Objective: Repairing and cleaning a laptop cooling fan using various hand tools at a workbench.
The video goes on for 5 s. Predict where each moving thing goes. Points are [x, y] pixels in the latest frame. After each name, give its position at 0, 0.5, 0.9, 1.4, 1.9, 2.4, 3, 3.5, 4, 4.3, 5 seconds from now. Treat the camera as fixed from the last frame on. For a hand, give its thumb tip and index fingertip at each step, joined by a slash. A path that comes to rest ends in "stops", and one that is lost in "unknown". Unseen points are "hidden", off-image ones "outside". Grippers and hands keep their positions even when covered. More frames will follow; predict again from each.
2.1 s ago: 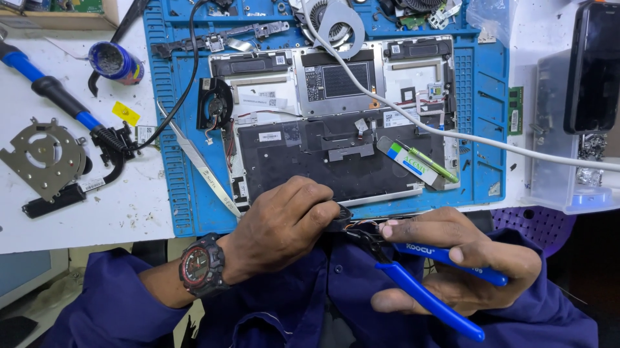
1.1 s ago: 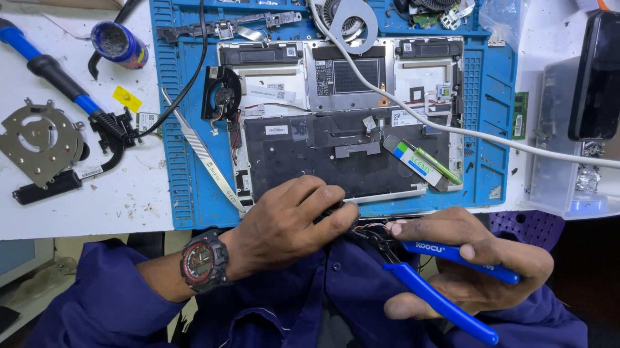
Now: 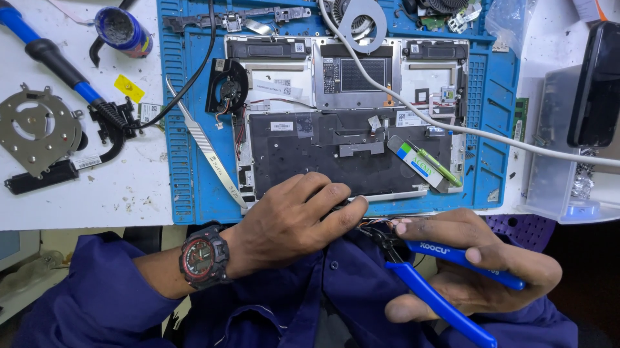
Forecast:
blue-handled cutting pliers: [427, 269] [416, 277] [417, 276] [416, 274] [414, 276] [422, 290] [487, 247] outside outside outside outside
black laptop cooling fan with thin wires: [339, 213] [338, 212] [336, 212] [337, 212] [341, 215] [344, 214] [330, 217] [322, 213] [330, 213] [327, 214] [330, 220]
left hand: [345, 202]/[362, 203] [345, 202]/[360, 202] [344, 202]/[359, 202] [342, 202]/[358, 202] [344, 198]/[358, 197] [340, 200]/[356, 191] [358, 239]/[357, 199] [348, 217]/[352, 198] [351, 211]/[359, 191] [351, 213]/[353, 201] [346, 211]/[355, 196]
right hand: [386, 317]/[475, 246] [371, 313]/[460, 251] [372, 320]/[470, 256] [370, 304]/[471, 254] [370, 301]/[454, 252] [395, 337]/[459, 272] [414, 240]/[611, 228] [586, 201]/outside outside outside [422, 241]/[393, 218]

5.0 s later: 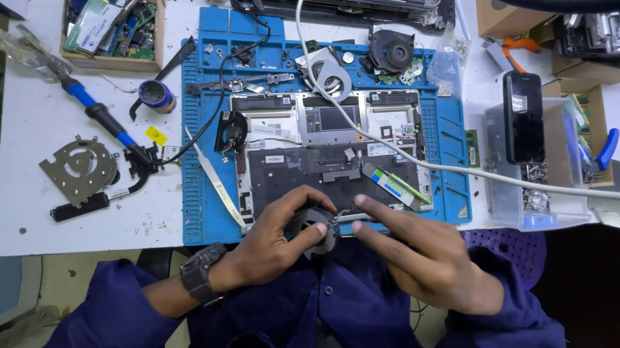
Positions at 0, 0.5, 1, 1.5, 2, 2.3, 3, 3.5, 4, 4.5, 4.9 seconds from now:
black laptop cooling fan with thin wires: [314, 231] [315, 228] [311, 228] [316, 219] [311, 211] [311, 209] [308, 210] [309, 211] [309, 211] [308, 207] [312, 205]
left hand: [326, 222]/[334, 211] [319, 213]/[331, 211] [314, 211]/[329, 211] [316, 216]/[326, 202] [324, 220]/[329, 207] [326, 219]/[325, 209] [320, 220]/[319, 212] [323, 216]/[320, 210] [318, 212]/[317, 208] [316, 211]/[320, 203] [323, 207]/[317, 202]
right hand: [386, 241]/[362, 223] [348, 222]/[339, 217] [344, 237]/[339, 230] [341, 225]/[344, 219] [343, 219]/[342, 218] [338, 218]/[338, 216] [337, 218]/[340, 205] [332, 216]/[336, 205] [337, 217]/[347, 197] [333, 211]/[348, 198] [333, 209]/[348, 194]

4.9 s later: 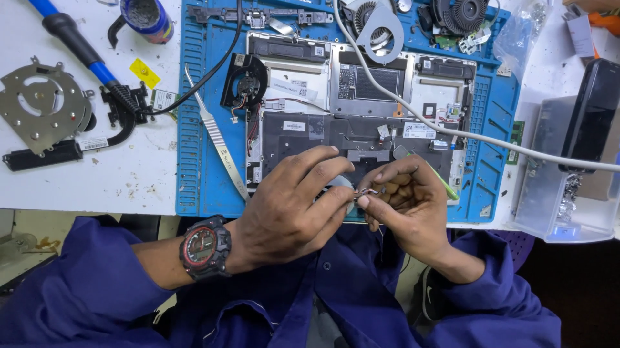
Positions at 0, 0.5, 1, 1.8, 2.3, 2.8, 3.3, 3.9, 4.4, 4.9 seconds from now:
left hand: [352, 198]/[345, 190] [351, 199]/[350, 191] [350, 200]/[348, 189] [345, 190]/[341, 187] [345, 186]/[341, 187] [346, 189]/[340, 189] [343, 186]/[341, 187] [343, 186]/[341, 188] [343, 189]/[343, 188] [348, 211]/[356, 175]
right hand: [361, 199]/[383, 185] [360, 200]/[378, 186] [362, 199]/[382, 183] [357, 197]/[369, 179] [351, 191]/[363, 176] [351, 190]/[363, 169] [360, 191]/[370, 170] [355, 189]/[369, 171] [368, 194]/[376, 168] [368, 191]/[360, 177]

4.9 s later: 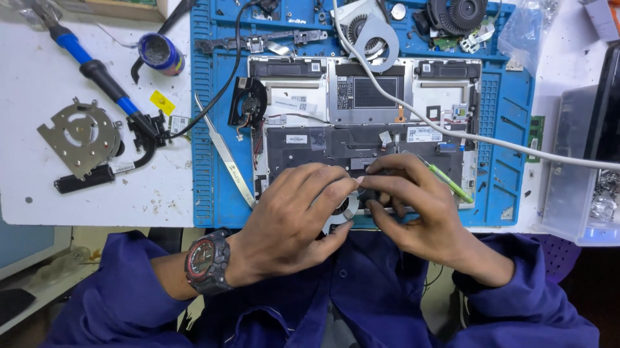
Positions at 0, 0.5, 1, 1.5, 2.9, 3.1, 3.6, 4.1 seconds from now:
black laptop cooling fan with thin wires: [345, 207] [361, 201] [358, 191] [343, 194] [320, 179] [322, 174] [331, 167] [330, 159]
flat metal pry tool with blue-green label: [416, 164] [416, 164] [426, 171] [437, 178] [437, 165] [415, 184] [407, 188] [410, 227]
green precision screwdriver: [449, 182] [449, 182] hidden hidden [436, 164] [437, 172] [443, 179] [443, 179]
left hand: [350, 219]/[354, 183] [358, 220]/[369, 179] [345, 197]/[356, 159] [359, 228]/[359, 161] [341, 201]/[340, 141] [338, 205]/[330, 132] [331, 189]/[331, 128] [317, 178]/[322, 119]
right hand: [370, 198]/[361, 184] [381, 201]/[379, 187] [399, 190]/[393, 157] [446, 179]/[442, 168] [444, 185]/[438, 171] [449, 180]/[443, 182] [423, 203]/[408, 179] [413, 231]/[420, 218]

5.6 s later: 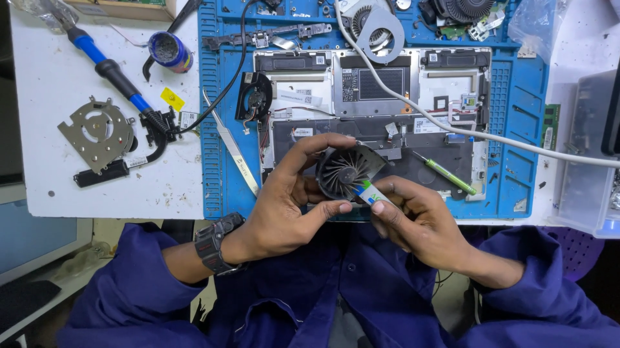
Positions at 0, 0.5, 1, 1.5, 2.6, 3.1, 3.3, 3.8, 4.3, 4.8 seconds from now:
black laptop cooling fan with thin wires: [347, 173] [350, 199] [354, 204] [352, 208] [360, 212] [350, 218] [348, 224] [346, 228] [348, 226] [350, 207]
flat metal pry tool with blue-green label: [376, 198] [386, 207] [382, 205] [384, 210] [384, 209] [376, 208] [376, 214] [379, 219] [378, 219] [368, 216]
left hand: [353, 202]/[348, 143] [356, 228]/[372, 172] [364, 235]/[372, 175] [364, 234]/[371, 181] [371, 241]/[386, 183] [375, 246]/[374, 190] [377, 248]/[369, 196] [361, 237]/[377, 204] [367, 234]/[388, 202] [376, 231]/[370, 172]
right hand: [375, 204]/[362, 203] [373, 212]/[377, 215] [377, 213]/[377, 204] [380, 217]/[386, 214] [386, 214]/[405, 227] [386, 212]/[387, 222] [381, 215]/[403, 229] [384, 218]/[403, 243] [388, 212]/[398, 244] [377, 215]/[379, 237]

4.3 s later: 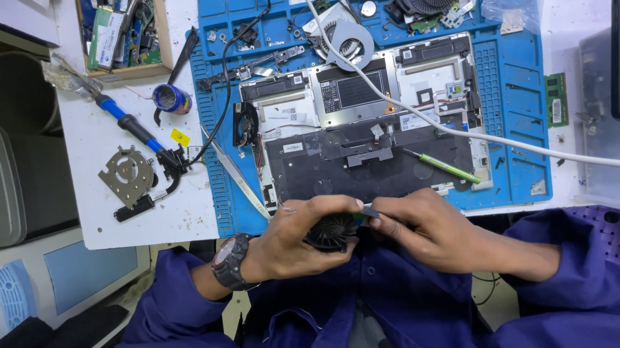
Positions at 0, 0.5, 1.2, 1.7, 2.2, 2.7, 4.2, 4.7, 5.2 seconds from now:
black laptop cooling fan with thin wires: [331, 231] [328, 213] [337, 213] [334, 216] [339, 221] [332, 211] [331, 230] stops
flat metal pry tool with blue-green label: [365, 221] [360, 219] [364, 214] [371, 210] [372, 209] [374, 208] [353, 227] stops
left hand: [354, 237]/[363, 204] [357, 233]/[340, 178] [353, 239]/[350, 185] [353, 239]/[348, 190] [358, 239]/[361, 206] [350, 234]/[330, 189] [350, 246]/[356, 190] [354, 236]/[363, 199] [353, 242]/[362, 198]
right hand: [373, 213]/[390, 243] [366, 217]/[375, 238] [364, 220]/[383, 223] [364, 223]/[387, 227] [380, 217]/[380, 217] [381, 217]/[380, 212] [357, 229]/[372, 233] [358, 227]/[379, 244] [360, 232]/[371, 236]

